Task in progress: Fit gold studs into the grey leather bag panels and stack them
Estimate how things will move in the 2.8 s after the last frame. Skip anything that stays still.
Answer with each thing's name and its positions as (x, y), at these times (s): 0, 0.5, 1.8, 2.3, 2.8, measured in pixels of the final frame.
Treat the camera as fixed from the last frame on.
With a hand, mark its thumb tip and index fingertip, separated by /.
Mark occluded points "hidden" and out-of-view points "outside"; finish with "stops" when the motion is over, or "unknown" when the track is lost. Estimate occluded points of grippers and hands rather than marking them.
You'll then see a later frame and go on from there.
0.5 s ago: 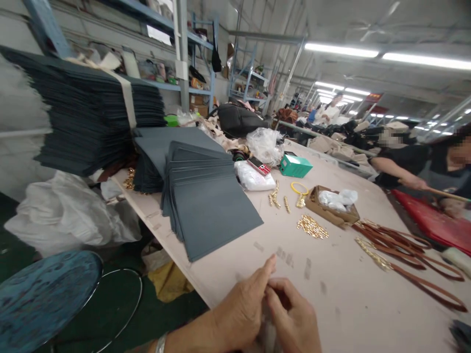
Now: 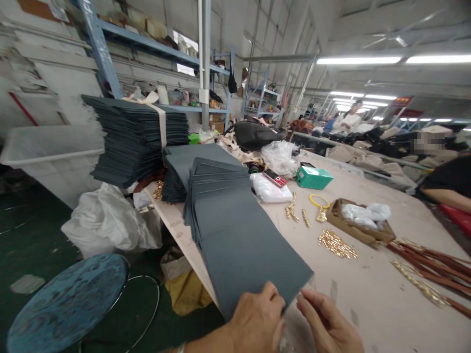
grey leather panel: (254, 261) (265, 297) (332, 324) (334, 329) (337, 334)
left hand: (282, 326)/(284, 313) (230, 338)/(233, 339) (279, 324)/(304, 316) unknown
right hand: (299, 307)/(297, 300) (272, 296)/(268, 300) (335, 311)/(330, 318) (335, 249)/(327, 245) (320, 239)/(319, 241)

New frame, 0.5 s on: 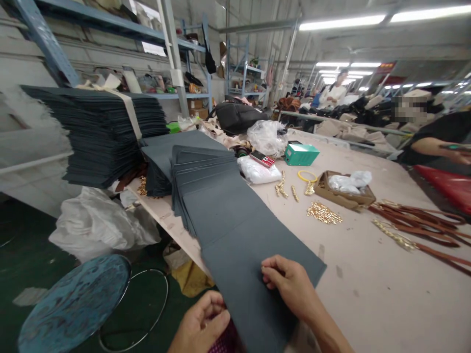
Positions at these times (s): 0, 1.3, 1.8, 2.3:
grey leather panel: (259, 270) (320, 281) (322, 285) (324, 289)
left hand: (226, 310)/(230, 309) (273, 290)/(295, 279) unknown
right hand: (264, 267)/(261, 271) (321, 270)/(318, 277) (321, 218)/(314, 215) (308, 211)/(307, 213)

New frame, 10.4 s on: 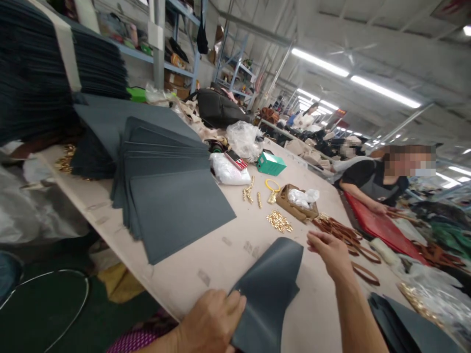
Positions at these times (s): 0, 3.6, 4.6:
grey leather panel: (269, 292) hidden outside
handful of gold studs: hidden (281, 313) (252, 299)
left hand: (233, 341)/(244, 301) (291, 279)/(290, 266) (254, 276)/(265, 264)

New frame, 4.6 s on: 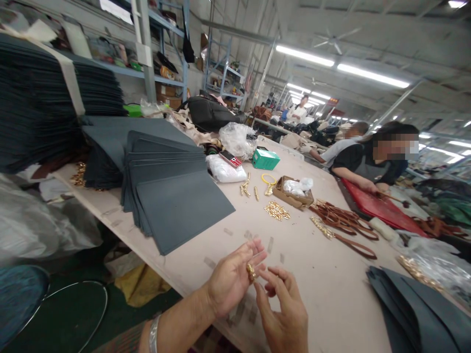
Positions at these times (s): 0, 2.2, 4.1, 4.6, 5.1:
grey leather panel: (184, 207) (217, 270) hidden hidden hidden
left hand: (251, 252)/(261, 243) (165, 308)/(161, 313) unknown
right hand: (262, 284)/(258, 273) (222, 280)/(217, 287) (290, 224)/(285, 224) (284, 219)/(282, 224) (308, 219)/(308, 224)

